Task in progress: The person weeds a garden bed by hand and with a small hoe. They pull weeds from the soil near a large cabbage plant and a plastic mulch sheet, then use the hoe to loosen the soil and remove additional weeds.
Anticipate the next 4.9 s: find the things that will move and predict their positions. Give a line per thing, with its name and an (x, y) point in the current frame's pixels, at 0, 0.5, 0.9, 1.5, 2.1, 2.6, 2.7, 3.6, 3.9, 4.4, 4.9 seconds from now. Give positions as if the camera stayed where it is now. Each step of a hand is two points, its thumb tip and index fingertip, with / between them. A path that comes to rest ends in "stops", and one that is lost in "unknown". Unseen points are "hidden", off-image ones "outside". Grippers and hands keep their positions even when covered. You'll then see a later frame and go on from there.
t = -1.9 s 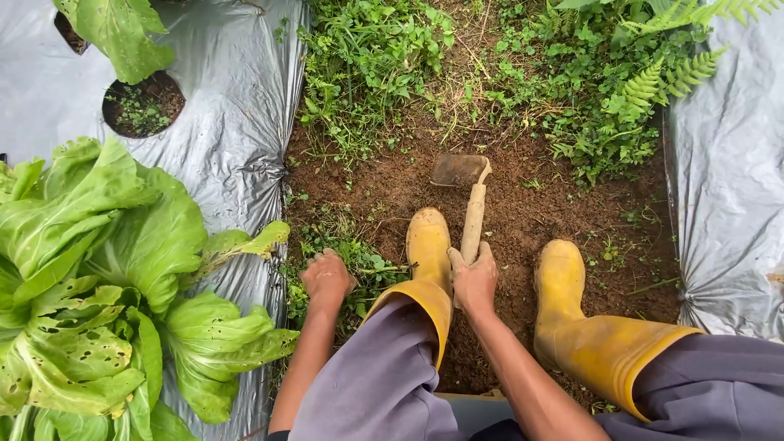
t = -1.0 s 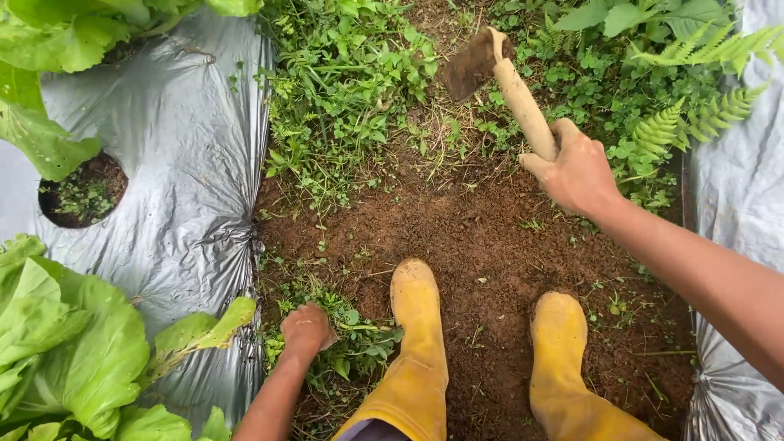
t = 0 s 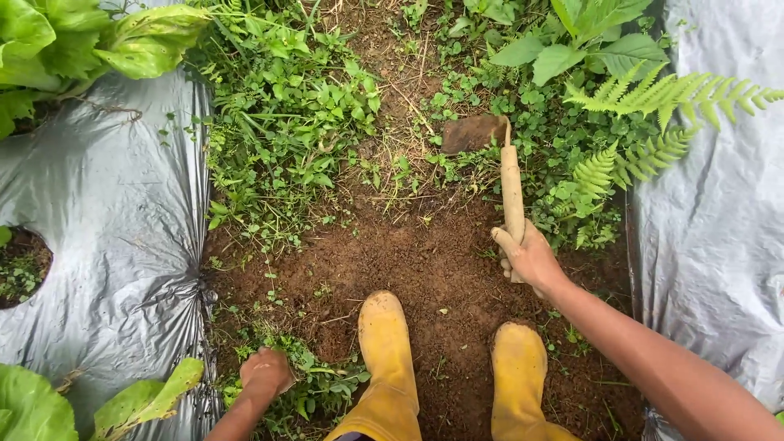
small hoe with wooden handle: (510, 167) (513, 190) (526, 148) (538, 181) (515, 208) (495, 164) (495, 197) (526, 214) (561, 198) (539, 228) (532, 243)
clump of small leafy weeds: (463, 169) (463, 169) (463, 169) (463, 169) (466, 192) (458, 184) (454, 190) (480, 219) (484, 228) (484, 228) (438, 254)
left hand: (274, 370)/(272, 354) (350, 286)/(345, 264) (420, 222)/(418, 195) (438, 261)/(445, 239) (432, 256)/(446, 242) (435, 260)/(449, 247) (437, 257)/(452, 239) (435, 236)/(445, 224) (437, 253)/(442, 249) (433, 256)/(441, 253) (389, 265)/(414, 245)
right hand: (494, 232)/(498, 231) (512, 261)/(525, 261) (513, 221)/(535, 217) (513, 254)/(531, 252) (502, 280)/(522, 275) (493, 237)/(509, 230) (494, 273)/(512, 262) (507, 294)/(526, 289) (523, 272)/(543, 272) (515, 307)/(537, 304) (514, 326)/(530, 329)

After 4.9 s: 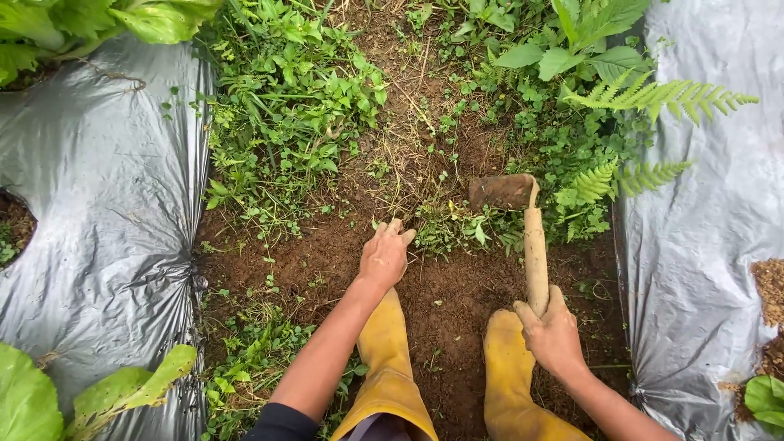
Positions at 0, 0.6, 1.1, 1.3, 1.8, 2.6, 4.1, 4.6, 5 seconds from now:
small hoe with wooden handle: (533, 225) (547, 185) (510, 202) (519, 146) (500, 161) (483, 105) (460, 246) (513, 167) (493, 248)
clump of small leafy weeds: (453, 228) (409, 238) (409, 238) (409, 238) (414, 243) (421, 237) (427, 244) (444, 263) (444, 263)
left hand: (390, 252)/(414, 233) (377, 251)/(394, 236) (334, 264)/(348, 244) (346, 267)/(358, 249) (400, 293)/(414, 272) (402, 291)/(410, 280) (425, 279)/(435, 258) (425, 272)/(433, 233) (403, 263)/(421, 237)
right hand: (517, 303)/(531, 307) (511, 258)/(524, 260) (491, 275)/(503, 273) (494, 217)/(505, 217) (484, 236)/(494, 233) (469, 181)/(484, 169) (470, 321)/(487, 305) (490, 242)/(504, 237) (498, 321)/(510, 316)

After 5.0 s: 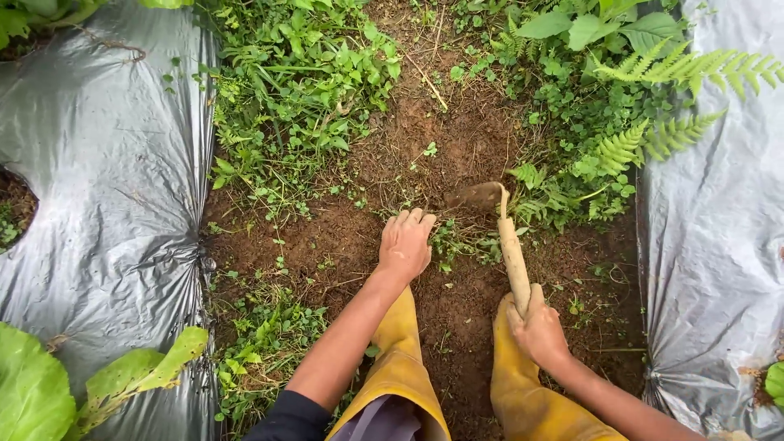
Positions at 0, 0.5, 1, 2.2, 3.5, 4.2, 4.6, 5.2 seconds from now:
small hoe with wooden handle: (507, 233) (525, 191) (545, 146) (533, 230) (495, 201) (485, 218) (472, 155) (476, 246)
clump of small leafy weeds: (461, 240) (461, 240) (461, 240) (461, 240) (461, 240) (461, 240) (461, 240) (451, 259)
left hand: (414, 246)/(432, 220) (420, 258)/(429, 232) (437, 280)/(444, 258) (438, 219)/(449, 208) (424, 243)/(431, 244) (426, 276)/(425, 267) (428, 279)/(425, 268) (440, 268)/(433, 220)
right hand: (510, 307)/(523, 302) (522, 267)/(539, 261) (533, 231)/(550, 226) (541, 309)/(554, 303) (493, 279)/(507, 267) (491, 294)/(500, 287) (475, 232)/(483, 225) (486, 319)/(500, 302)

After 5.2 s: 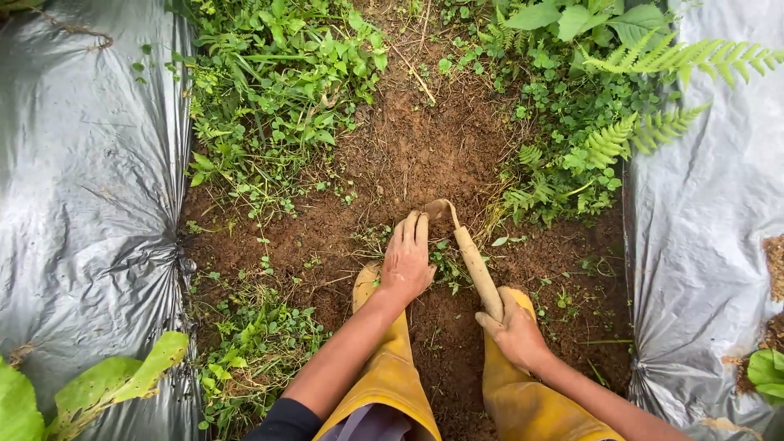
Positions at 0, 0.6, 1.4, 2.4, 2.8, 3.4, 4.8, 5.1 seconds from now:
small hoe with wooden handle: (466, 243) (554, 203) (421, 222) (438, 173) (443, 151) (425, 212) (303, 229) (339, 199)
clump of small leafy weeds: (443, 257) (439, 252) (345, 215) (262, 350) stops
left hand: (429, 265)/(422, 217) (412, 255)/(409, 230) (313, 231)/(298, 201) (375, 268)/(367, 237) (372, 272)/(370, 245) (367, 249)/(392, 201) (297, 310)/(277, 265) (296, 313)/(278, 266)
right hand: (477, 315)/(490, 298) (530, 279)/(545, 275) (443, 300)/(461, 274) (443, 251)/(450, 242) (443, 230)/(456, 217) (440, 292)/(456, 267) (325, 311)/(339, 301) (356, 289)/(369, 283)

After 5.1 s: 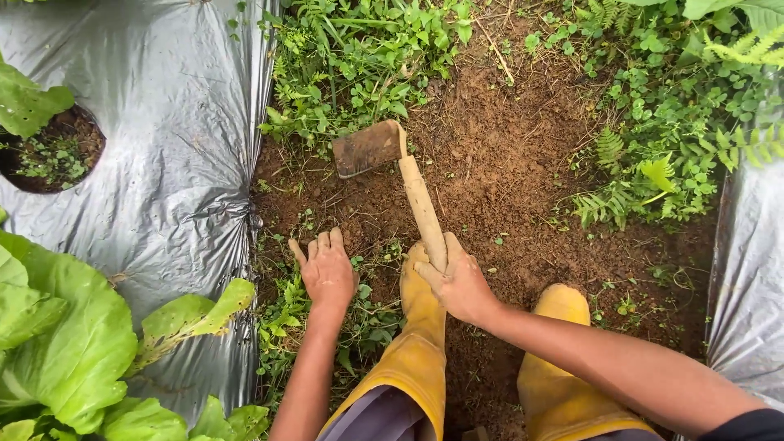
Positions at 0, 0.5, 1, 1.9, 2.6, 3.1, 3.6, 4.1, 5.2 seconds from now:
small hoe with wooden handle: (412, 175) (522, 198) (552, 219) (555, 224) (551, 223) (562, 230) (676, 173) (610, 10) outside
left hand: (350, 282)/(337, 235) (360, 283)/(343, 225) (491, 267)/(483, 261) (493, 296)/(500, 285) (444, 294)/(446, 290) (402, 338)/(400, 331) (381, 347)/(380, 335) (409, 231)/(410, 213) (409, 86)/(406, 51)
right hand: (418, 267)/(431, 262) (493, 273)/(503, 271) (521, 289)/(533, 295) (526, 299)/(533, 307) (522, 298)/(529, 300) (543, 304)/(553, 306) (647, 284)/(673, 280) (588, 145)/(628, 140) (549, 79)/(566, 95)

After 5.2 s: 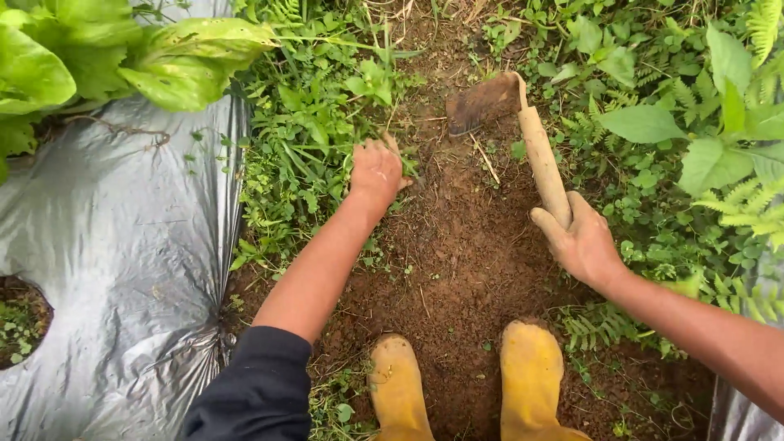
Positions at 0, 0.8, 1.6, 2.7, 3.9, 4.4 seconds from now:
small hoe with wooden handle: (533, 130) (439, 194) (406, 150) (464, 150) (438, 135) (423, 142)
left hand: (389, 188)/(385, 153) (346, 267)/(356, 248) (329, 278)/(343, 268) (356, 281)/(364, 238) (322, 286)/(343, 270) (310, 289)/(338, 269)
right hand: (530, 215)/(549, 225) (470, 270)/(492, 247) (432, 238)/(451, 213) (473, 239)/(489, 227) (446, 235)/(464, 224) (428, 242)/(447, 229)

